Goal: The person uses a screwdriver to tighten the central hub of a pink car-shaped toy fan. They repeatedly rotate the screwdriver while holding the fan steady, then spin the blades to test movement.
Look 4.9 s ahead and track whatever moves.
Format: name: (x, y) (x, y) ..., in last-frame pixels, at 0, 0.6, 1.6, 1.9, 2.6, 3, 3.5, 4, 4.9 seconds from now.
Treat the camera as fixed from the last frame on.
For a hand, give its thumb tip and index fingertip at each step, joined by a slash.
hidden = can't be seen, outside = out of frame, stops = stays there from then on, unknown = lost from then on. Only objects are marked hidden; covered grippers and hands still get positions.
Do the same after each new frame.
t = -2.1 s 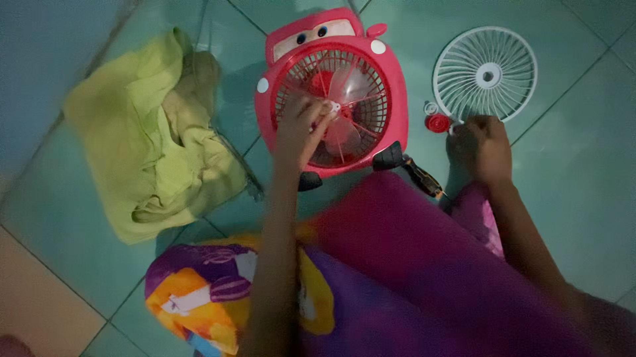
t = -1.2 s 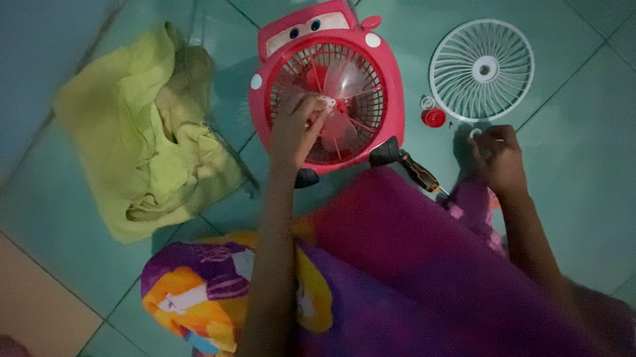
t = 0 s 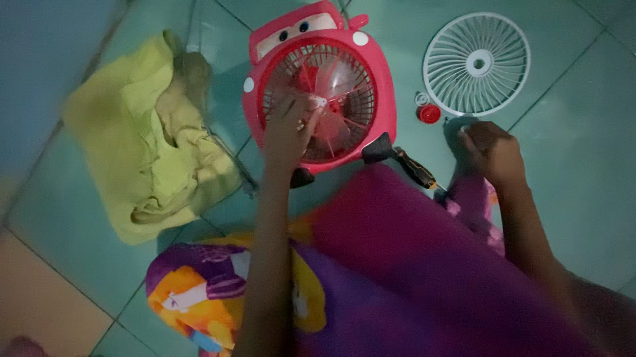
small metal screw: hidden hidden hidden hidden hidden (441, 124) (402, 113) (384, 125) (382, 147)
left hand: (320, 110)/(313, 99) (320, 110)/(314, 102) (319, 111)/(310, 101) (318, 111)/(312, 104) (323, 112)/(315, 105) (325, 113)/(307, 92) (324, 114)/(306, 83) (325, 112)/(313, 82) (381, 153)/(371, 147)
right hand: (463, 135)/(470, 135) (473, 140)/(480, 125) (444, 143)/(459, 116) (461, 124)/(463, 114) (461, 123)/(463, 119) (450, 127)/(447, 121) (410, 115)/(408, 113) (391, 124)/(386, 124) (397, 144)/(385, 142)

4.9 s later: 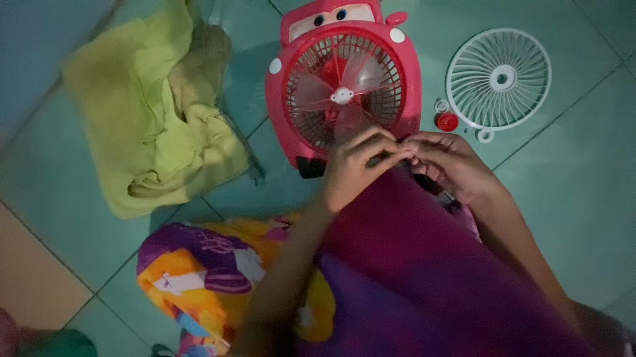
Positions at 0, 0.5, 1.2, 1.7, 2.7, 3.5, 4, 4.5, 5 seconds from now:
black and orange screwdriver: (429, 184) (429, 177) (498, 147) (411, 160) (415, 162) (418, 163) (405, 169) (392, 174) (399, 171)
small metal screw: (405, 148) (390, 145) (382, 130) (363, 127) (364, 136) (364, 138) (360, 140) (342, 143) (354, 139)
left hand: (406, 154)/(397, 146) (382, 147)/(381, 143) (368, 141)/(374, 126) (350, 135)/(350, 125) (347, 140)/(345, 129) (355, 139)/(350, 132) (348, 139)/(340, 129) (335, 142)/(326, 133) (347, 137)/(344, 123)
right hand: (418, 146)/(405, 143) (429, 179)/(431, 170) (490, 145)/(479, 138) (395, 180)/(399, 166) (414, 176)/(410, 159) (418, 177)/(413, 163) (393, 181)/(392, 172) (377, 184)/(385, 179) (381, 180)/(385, 177)

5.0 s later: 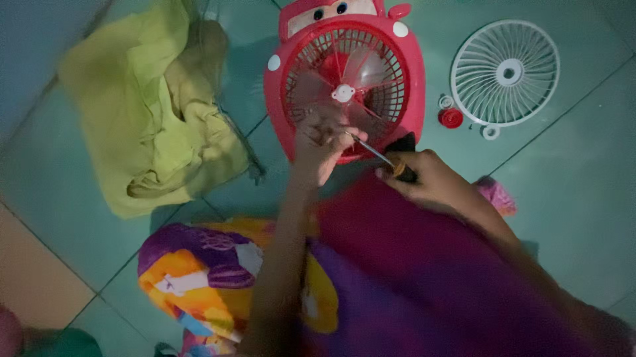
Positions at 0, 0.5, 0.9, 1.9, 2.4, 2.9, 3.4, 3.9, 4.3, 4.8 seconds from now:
black and orange screwdriver: (399, 168) (388, 171) (383, 174) (388, 167) (419, 139) (442, 105) (467, 81) (446, 68) (429, 66) (425, 71)
small metal screw: (353, 136) (343, 142) (337, 147) (348, 134) (382, 89) (386, 67) (369, 91) (359, 93) (353, 92) (352, 94)
left hand: (345, 134)/(341, 120) (336, 142)/(330, 122) (330, 146)/(321, 132) (352, 144)/(348, 129) (313, 118)/(312, 108) (313, 110)/(301, 132) (305, 114)/(306, 145) (300, 124)/(301, 145) (305, 124)/(308, 146) (319, 110)/(310, 104)
right hand: (381, 177)/(385, 174) (377, 180)/(376, 170) (372, 184)/(369, 170) (365, 185)/(374, 177) (401, 144)/(413, 152) (449, 126)/(454, 100) (492, 77)/(494, 73) (453, 65)/(462, 56) (434, 64)/(448, 50) (420, 70)/(439, 57)

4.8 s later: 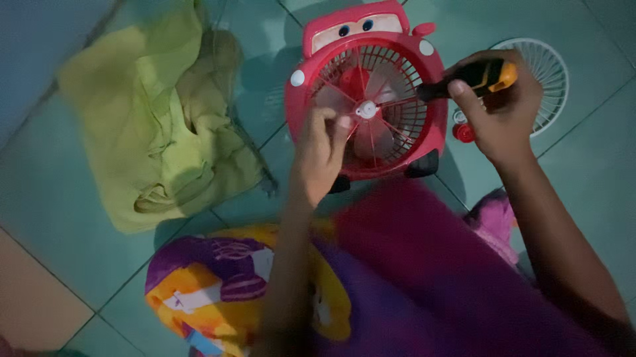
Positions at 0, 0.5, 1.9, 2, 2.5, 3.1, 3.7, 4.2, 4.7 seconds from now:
black and orange screwdriver: (452, 86) (435, 68) (389, 86) (395, 94) (386, 87) (393, 73) (400, 77) (400, 75) (394, 81)
left hand: (346, 120)/(335, 114) (369, 118)/(363, 99) (370, 119)/(362, 100) (369, 119)/(360, 100) (371, 119)/(360, 101) (369, 121)/(359, 101) (373, 118)/(362, 102) stops
right hand: (449, 85)/(466, 73) (409, 70)/(424, 49) (389, 88)/(394, 63) (387, 104)/(405, 69) (395, 87)/(384, 60) (412, 73)/(389, 50) (417, 78)/(400, 51) (388, 74)/(415, 38) (403, 86)/(388, 67)

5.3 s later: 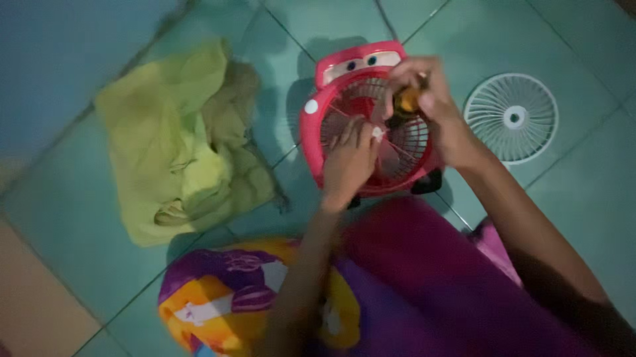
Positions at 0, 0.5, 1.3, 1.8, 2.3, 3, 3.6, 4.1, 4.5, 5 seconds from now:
black and orange screwdriver: (401, 107) (393, 136) (402, 120) (404, 115) (409, 110) (411, 116) (418, 115) (410, 118) (417, 108) (420, 112)
right hand: (412, 91)/(401, 93) (382, 149)/(409, 125) (387, 128)/(416, 103) (399, 120)/(415, 96) (409, 106)/(407, 86) (423, 115)/(421, 93) (416, 107)/(440, 90) (422, 120)/(411, 98) (407, 111)/(431, 88) (412, 113)/(429, 87)

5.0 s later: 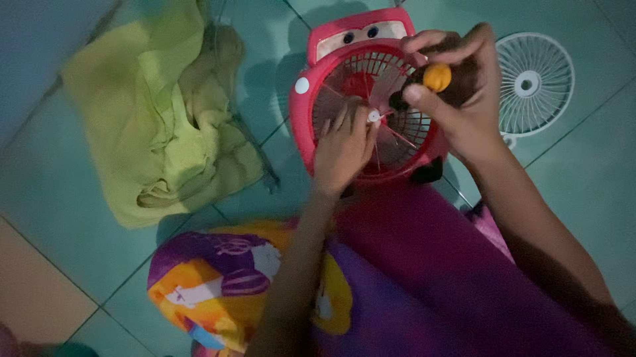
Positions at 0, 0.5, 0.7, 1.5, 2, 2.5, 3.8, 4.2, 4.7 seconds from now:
black and orange screwdriver: (419, 87) (391, 105) (405, 88) (401, 104) (402, 87) (409, 108) (392, 121) (398, 121) (394, 106)
left hand: (376, 123)/(363, 109) (376, 123)/(365, 107) (375, 123)/(364, 107) (374, 124)/(363, 110) (371, 127)/(358, 116) (374, 125)/(365, 107) (367, 123)/(357, 111) (372, 129)/(362, 121) (370, 137)/(364, 117)
right hand: (410, 88)/(430, 56) (396, 114)/(383, 96) (392, 96)/(418, 62) (399, 117)/(400, 82) (420, 84)/(389, 70) (384, 130)/(401, 89) (394, 133)/(383, 110) (387, 132)/(412, 105) (398, 110)/(392, 85)

